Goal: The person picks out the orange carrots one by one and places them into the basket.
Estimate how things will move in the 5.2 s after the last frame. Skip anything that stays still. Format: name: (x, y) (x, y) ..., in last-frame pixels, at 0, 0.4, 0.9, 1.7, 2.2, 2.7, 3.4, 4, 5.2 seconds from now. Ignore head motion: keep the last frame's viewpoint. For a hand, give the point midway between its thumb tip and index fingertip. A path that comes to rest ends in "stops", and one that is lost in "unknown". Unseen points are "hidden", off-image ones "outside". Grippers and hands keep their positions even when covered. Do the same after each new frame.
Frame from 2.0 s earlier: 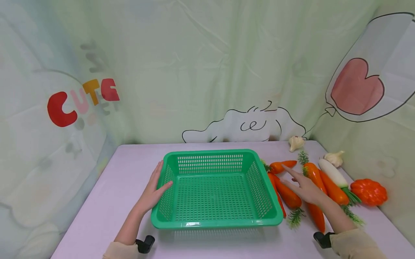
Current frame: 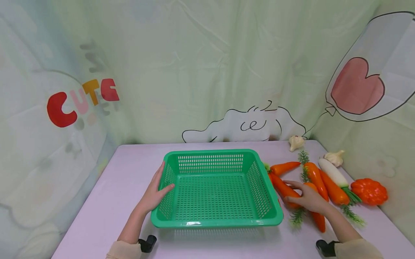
orange carrot with green leaves: (285, 191) (289, 190) (286, 179) (265, 170) (248, 169) (235, 167) (213, 170) (202, 179) (185, 189)
right hand: (293, 189) (294, 186) (292, 175) (271, 167) (254, 165) (241, 164) (219, 167) (207, 177) (191, 187)

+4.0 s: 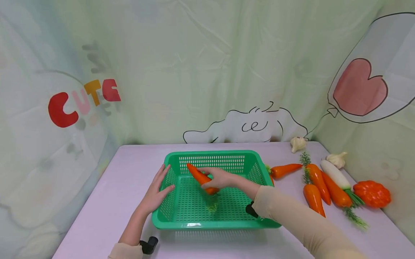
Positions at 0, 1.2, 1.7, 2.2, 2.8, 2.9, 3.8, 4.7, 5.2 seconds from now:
orange carrot with green leaves: (203, 180) (187, 190) stops
right hand: (209, 178) (193, 188) (190, 190) (192, 181) (201, 172) (204, 170) (243, 155) (277, 155) (285, 161)

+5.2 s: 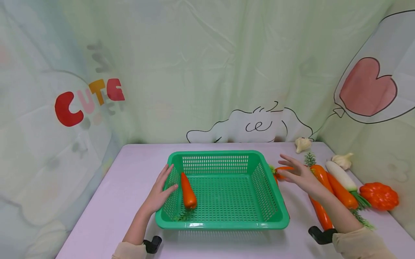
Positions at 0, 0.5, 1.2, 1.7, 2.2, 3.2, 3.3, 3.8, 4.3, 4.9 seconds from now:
orange carrot with green leaves: (279, 187) (279, 187) hidden hidden (278, 184) (288, 178) (287, 178) (278, 178) (265, 177) (252, 172)
right hand: (289, 161) (292, 168) (283, 180) (280, 183) (286, 180) (296, 166) (295, 165) (285, 164) (273, 163) (260, 158)

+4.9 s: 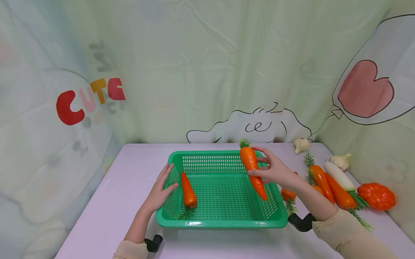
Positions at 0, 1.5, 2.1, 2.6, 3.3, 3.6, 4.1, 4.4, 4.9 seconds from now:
orange carrot with green leaves: (253, 172) (213, 174) (205, 187) (201, 193) (199, 196) stops
right hand: (260, 158) (218, 165) (211, 179) (207, 185) (207, 181) (209, 177) (225, 168) (241, 163) (264, 159)

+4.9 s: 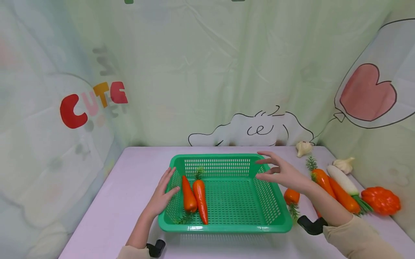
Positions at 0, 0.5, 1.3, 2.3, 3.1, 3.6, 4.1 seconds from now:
orange carrot with green leaves: (292, 194) (292, 194) (292, 194) (293, 191) (293, 190) (293, 181) (284, 171)
right hand: (267, 163) (287, 162) (299, 174) (302, 184) (302, 184) (301, 175) (291, 165)

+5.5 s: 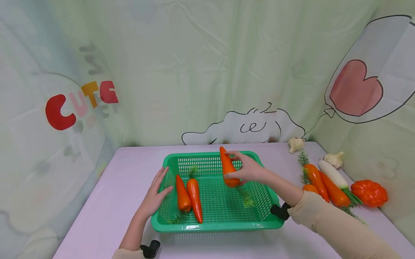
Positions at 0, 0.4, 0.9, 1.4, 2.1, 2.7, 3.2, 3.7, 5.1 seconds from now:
orange carrot with green leaves: (229, 168) (217, 175) (208, 182) (205, 189) (205, 195) stops
right hand: (235, 164) (222, 171) (213, 179) (210, 186) (209, 193) (210, 183) (221, 172) (253, 162) (314, 173)

